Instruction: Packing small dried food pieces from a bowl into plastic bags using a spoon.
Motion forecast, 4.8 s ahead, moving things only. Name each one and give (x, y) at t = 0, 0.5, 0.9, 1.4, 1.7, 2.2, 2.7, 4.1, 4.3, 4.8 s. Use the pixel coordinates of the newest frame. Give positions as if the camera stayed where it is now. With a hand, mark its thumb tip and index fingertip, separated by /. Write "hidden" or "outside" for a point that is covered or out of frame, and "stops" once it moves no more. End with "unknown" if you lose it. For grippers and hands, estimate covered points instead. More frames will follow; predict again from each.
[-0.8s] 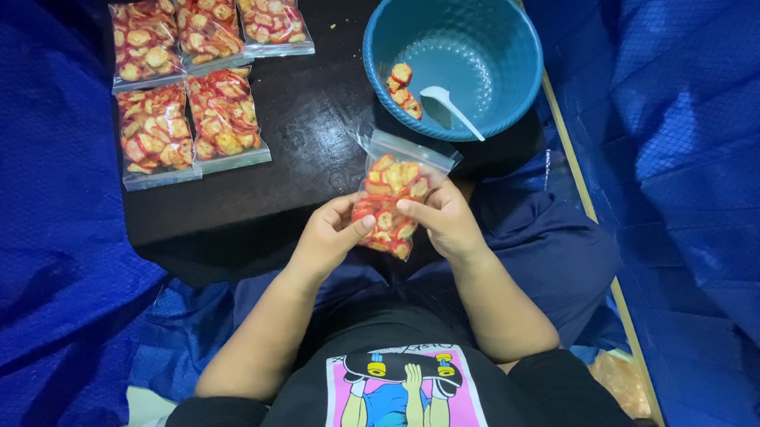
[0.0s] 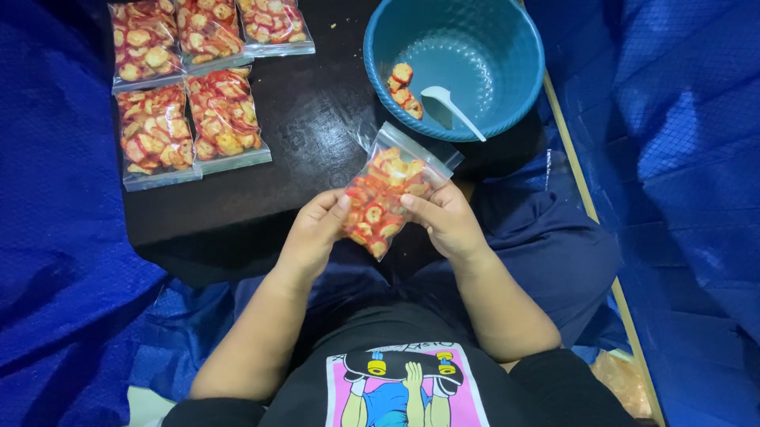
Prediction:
small zip bag of red and yellow chips: (391, 193) (383, 203) (381, 209) (367, 196) (369, 199) (371, 191) (340, 164) (335, 160) (335, 164) (336, 167)
white plastic spoon: (451, 109) (451, 109) (451, 109) (451, 109) (451, 109) (451, 109) (451, 109) (458, 129) (463, 132) (454, 141)
round red-edged dried chip: (413, 109) (413, 109) (413, 109) (413, 109) (413, 109) (413, 109) (413, 109) (413, 109) (413, 109) (421, 138)
left hand: (347, 199)/(359, 196) (372, 234)/(367, 195) (379, 233)/(373, 195) (346, 225)/(344, 184) (343, 222)/(349, 182) (327, 201)/(339, 190) (317, 192)/(247, 138) (364, 196)/(334, 117) (362, 201)/(335, 120) (364, 202)/(337, 122)
right hand: (403, 198)/(402, 171) (398, 201)/(395, 178) (393, 203)/(389, 183) (421, 194)/(429, 152) (426, 194)/(424, 188) (428, 190)/(428, 190) (397, 172)/(397, 175) (472, 144)/(463, 130) (487, 144)/(470, 133) (480, 147)/(456, 144)

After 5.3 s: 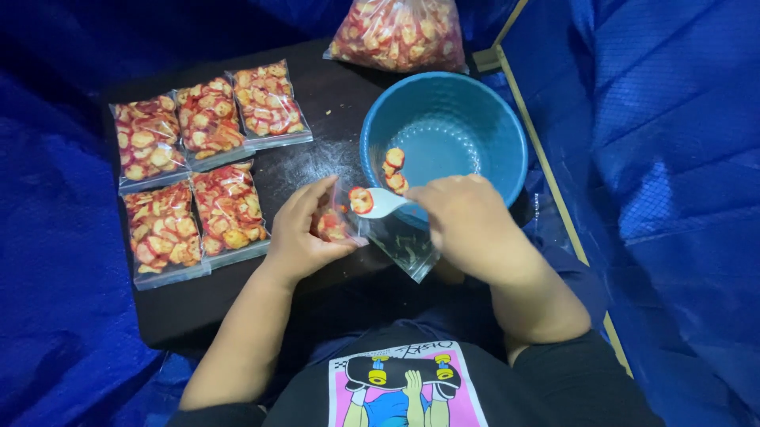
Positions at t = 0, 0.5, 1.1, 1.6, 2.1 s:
white plastic spoon: (395, 200) (369, 197) (372, 213) (375, 211) (400, 171)
round red-edged dried chip: (361, 200) (341, 212) hidden hidden hidden
right hand: (431, 208)/(408, 195) (405, 206)/(382, 189) (394, 204)/(380, 206) (403, 210)/(389, 206) (440, 186)/(424, 172)

